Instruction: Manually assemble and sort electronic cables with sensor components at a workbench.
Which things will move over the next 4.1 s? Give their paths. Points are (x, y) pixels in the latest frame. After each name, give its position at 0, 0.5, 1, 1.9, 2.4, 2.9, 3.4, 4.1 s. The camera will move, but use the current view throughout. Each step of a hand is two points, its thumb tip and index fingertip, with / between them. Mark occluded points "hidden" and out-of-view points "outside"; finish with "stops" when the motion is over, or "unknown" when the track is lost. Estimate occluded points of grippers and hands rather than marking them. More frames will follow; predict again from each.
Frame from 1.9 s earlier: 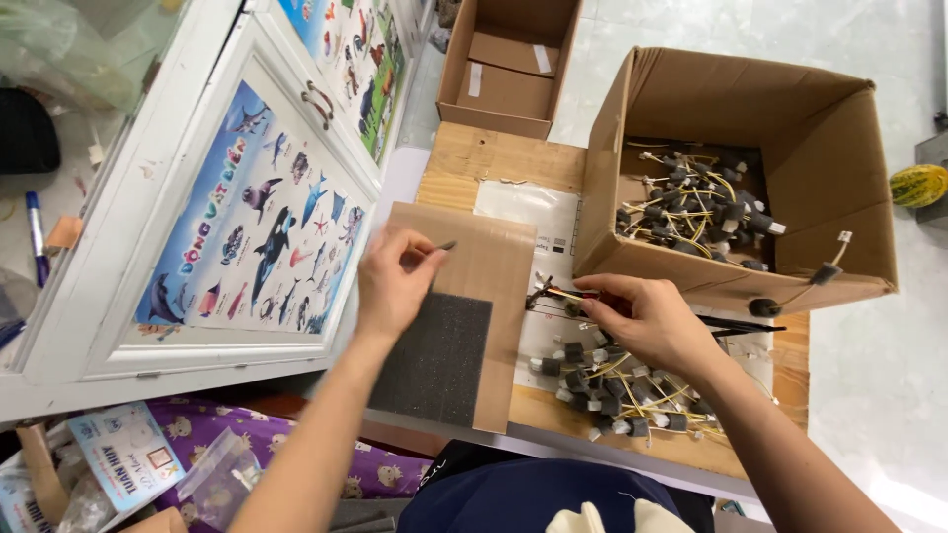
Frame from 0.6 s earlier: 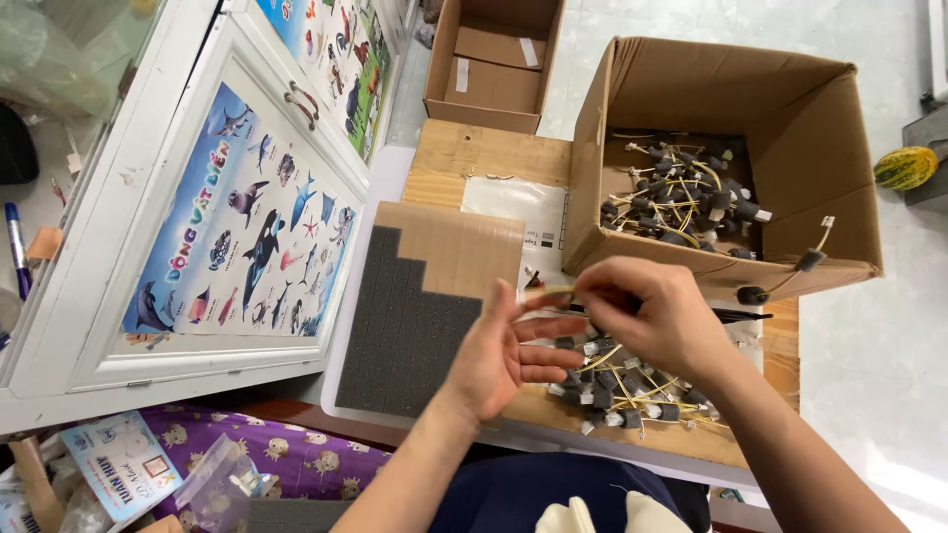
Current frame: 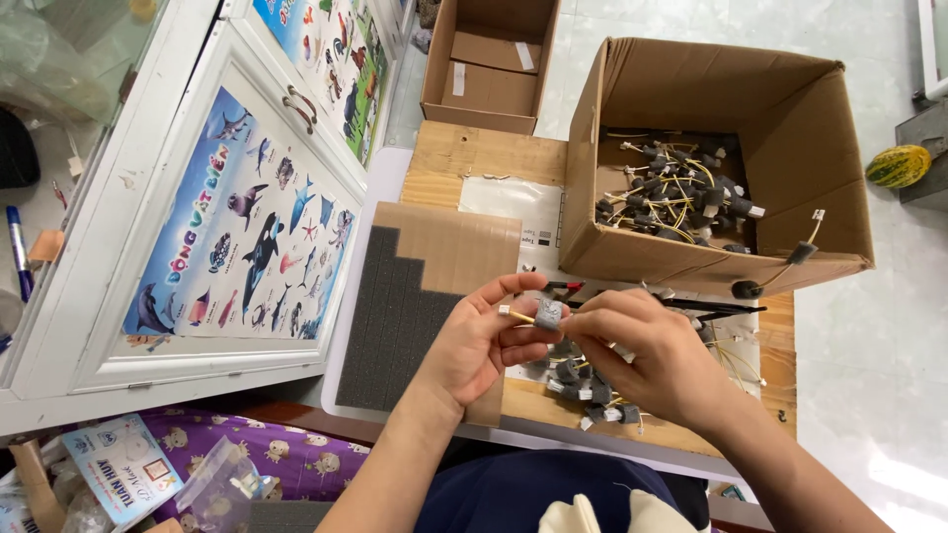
yellow cable with white connectors: hidden hidden hidden (550, 276) (561, 288) (567, 289) (572, 282) (568, 312)
small gray foam strip: (391, 243) (391, 243) (397, 238) (407, 231) (546, 305) (555, 299) (558, 295) (552, 301)
left hand: (524, 298)/(540, 281) (556, 350)/(552, 275) (403, 238)/(409, 211) (404, 239)/(393, 236) (537, 317)/(537, 307) (547, 308)/(545, 305) (510, 287)/(557, 315) (492, 267)/(539, 261)
right hand: (581, 342)/(568, 325) (586, 319)/(586, 333) (675, 203)/(684, 163) (562, 286)/(562, 276) (571, 293)/(573, 282) (577, 296)/(574, 283) (586, 287)/(585, 288) (584, 331)/(584, 309)

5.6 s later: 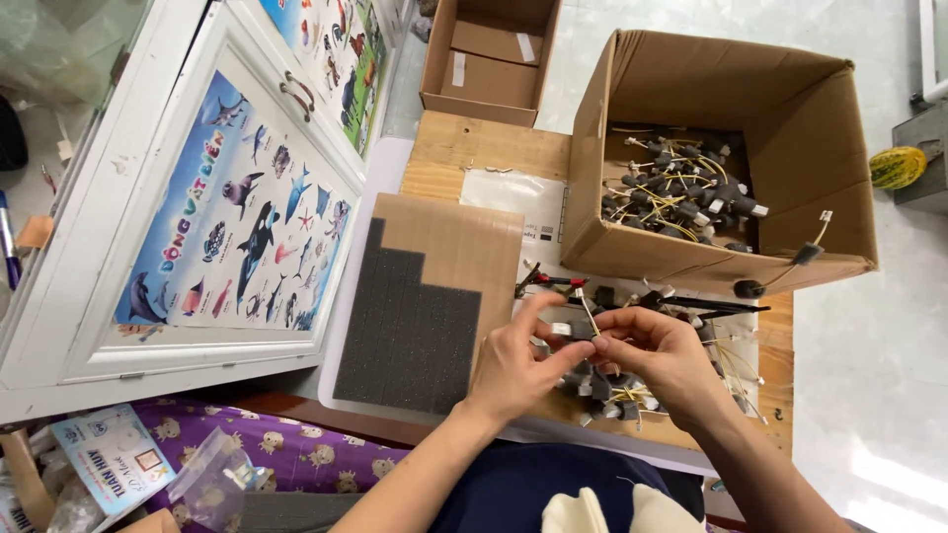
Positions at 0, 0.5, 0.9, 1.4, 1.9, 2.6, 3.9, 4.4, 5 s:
yellow cable with white connectors: (591, 323) (556, 291) (555, 283) (562, 287) (564, 286) (571, 287) (572, 323) (592, 312) hidden
small gray foam strip: (375, 234) (375, 234) (381, 231) (372, 240) (466, 253) (558, 297) (570, 316) (582, 312) hidden
left hand: (586, 345)/(563, 302) (532, 327)/(523, 309) (391, 232)/(392, 209) (373, 250)/(364, 228) (461, 267)/(455, 270) (551, 300)/(550, 310) (550, 324)/(547, 246) (577, 323)/(559, 260) (592, 347)/(584, 341)
right hand: (600, 339)/(593, 328) (566, 286)/(565, 273) (568, 279)/(562, 271) (574, 296)/(574, 286) (581, 295)/(575, 280) (582, 295)/(577, 281) (589, 324)/(592, 319) (613, 302)/(603, 311) (607, 341)/(586, 316)

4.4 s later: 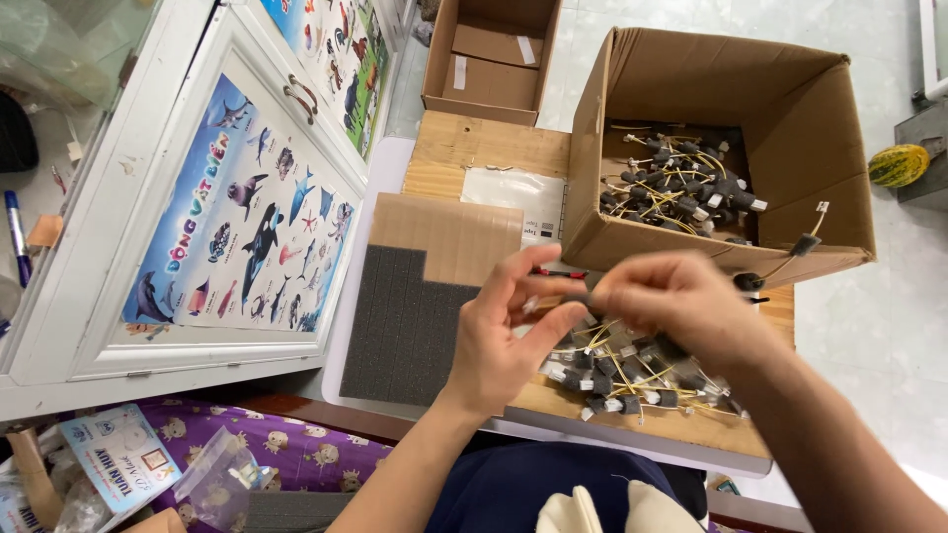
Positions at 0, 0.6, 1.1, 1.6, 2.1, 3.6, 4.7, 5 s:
yellow cable with white connectors: hidden (591, 329) (559, 271) (567, 278) (568, 279) (573, 295) hidden hidden
yellow cable with white connectors: hidden hidden hidden hidden hidden hidden (568, 312) (558, 270)
small gray foam strip: hidden (416, 265) (416, 265) (417, 271) (517, 286) (562, 288) hidden hidden
left hand: (574, 314)/(555, 252) (591, 340)/(584, 334) (478, 265)/(476, 265) (424, 285)/(417, 263) (500, 296)/(493, 275) (553, 295)/(555, 255) (543, 325)/(541, 311) (582, 347)/(584, 333)
right hand: (611, 294)/(602, 304) (607, 334)/(586, 310) (564, 274)/(561, 263) (576, 288)/(571, 261) (582, 285)/(576, 266) (591, 304)/(592, 296) (585, 321)/(584, 331) (573, 282)/(566, 269)

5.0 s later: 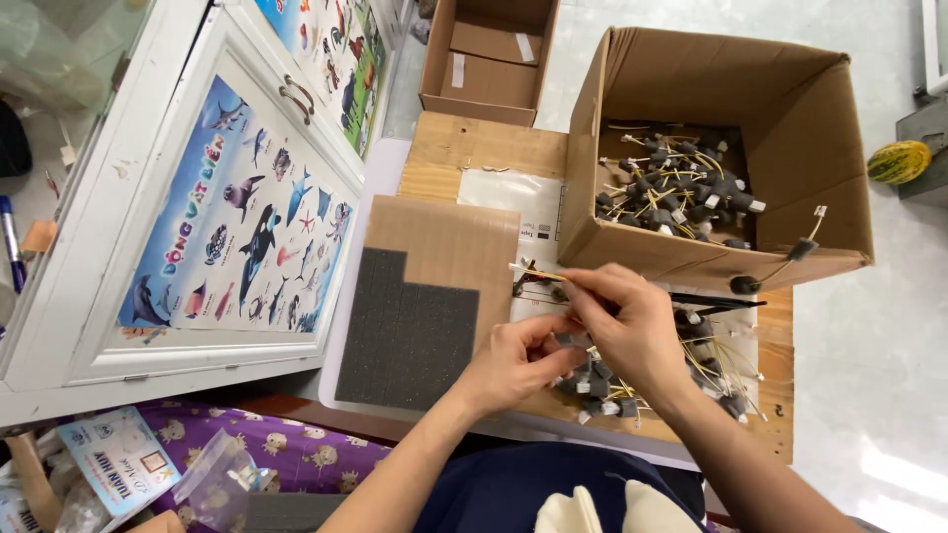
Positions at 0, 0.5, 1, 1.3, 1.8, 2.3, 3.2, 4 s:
yellow cable with white connectors: (555, 277) (565, 284) (565, 285) (564, 283) (567, 288) (569, 297) (578, 315) hidden
small gray foam strip: (398, 266) (397, 254) (396, 241) (533, 303) (557, 299) (559, 277) (569, 312) hidden
left hand: (580, 354)/(582, 341) (409, 280)/(411, 247) (419, 276)/(387, 252) (525, 317)/(518, 303) (552, 300)/(550, 301) (491, 255)/(564, 277) (576, 331)/(562, 261) (563, 381)/(558, 372)
right hand: (570, 289)/(564, 276) (575, 296)/(568, 247) (576, 294)/(569, 261) (576, 293)/(567, 266) (578, 297)/(571, 271) (589, 305)/(586, 292) (594, 309)/(593, 322) (584, 360)/(593, 366)

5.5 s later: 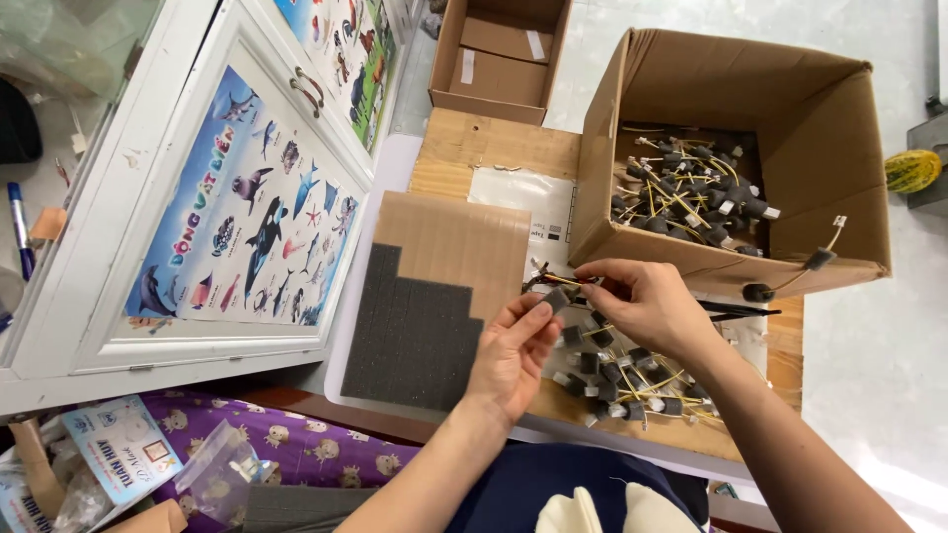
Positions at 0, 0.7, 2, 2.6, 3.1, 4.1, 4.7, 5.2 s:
yellow cable with white connectors: (572, 281) (583, 283) (591, 313) hidden hidden hidden hidden hidden
yellow cable with white connectors: hidden hidden hidden (604, 326) (576, 282) stops
small gray foam strip: (555, 299) (577, 292) (606, 315) hidden hidden hidden hidden hidden
left hand: (541, 310)/(535, 300) (566, 295)/(567, 306) (588, 320)/(581, 248) (585, 389)/(572, 372) (486, 301)/(490, 293) (499, 297)/(491, 292) (465, 320)/(466, 293) (550, 314)/(545, 307)
right hand: (588, 290)/(581, 277) (595, 294)/(593, 282) (612, 305)/(610, 321) (599, 327)/(588, 346) (587, 292)/(580, 275) stops

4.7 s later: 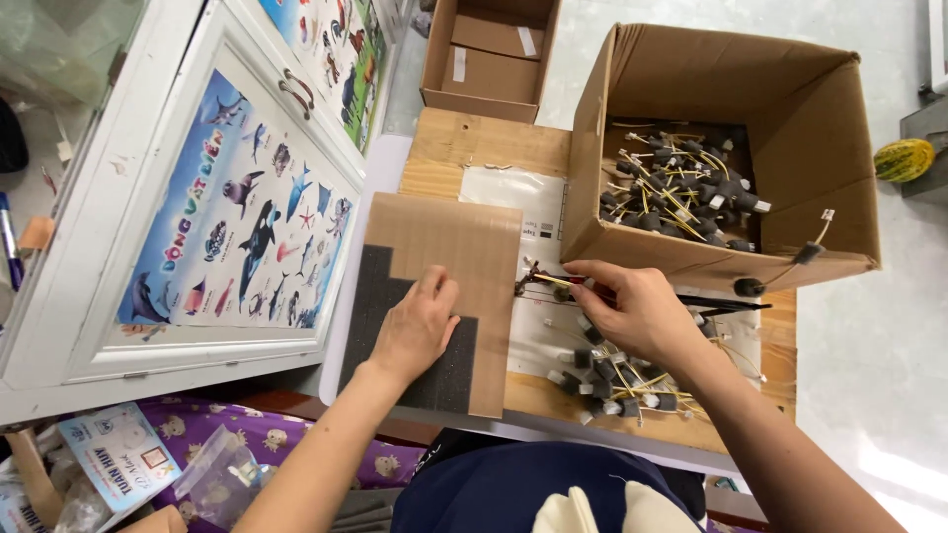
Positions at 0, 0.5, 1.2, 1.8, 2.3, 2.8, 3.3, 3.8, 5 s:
yellow cable with white connectors: (563, 281) (563, 283) (567, 283) (571, 306) (573, 311) (626, 230) hidden hidden hidden
small gray foam strip: hidden (550, 298) (564, 293) (560, 302) (563, 309) (607, 229) hidden hidden hidden
left hand: (454, 320)/(455, 294) (538, 313)/(533, 305) (552, 290)/(540, 298) (562, 312)/(555, 280) (554, 331)/(552, 251) (563, 291)/(553, 230) (437, 312)/(447, 280) (436, 312)/(447, 287) (570, 364)/(554, 339)
right hand: (576, 292)/(570, 272) (576, 293)/(571, 271) (577, 295)/(577, 285) (586, 311)/(586, 311) (585, 317)/(590, 326) (634, 237)/(626, 241) (659, 354)/(660, 350) (648, 342)/(654, 267) (631, 329)/(624, 301)

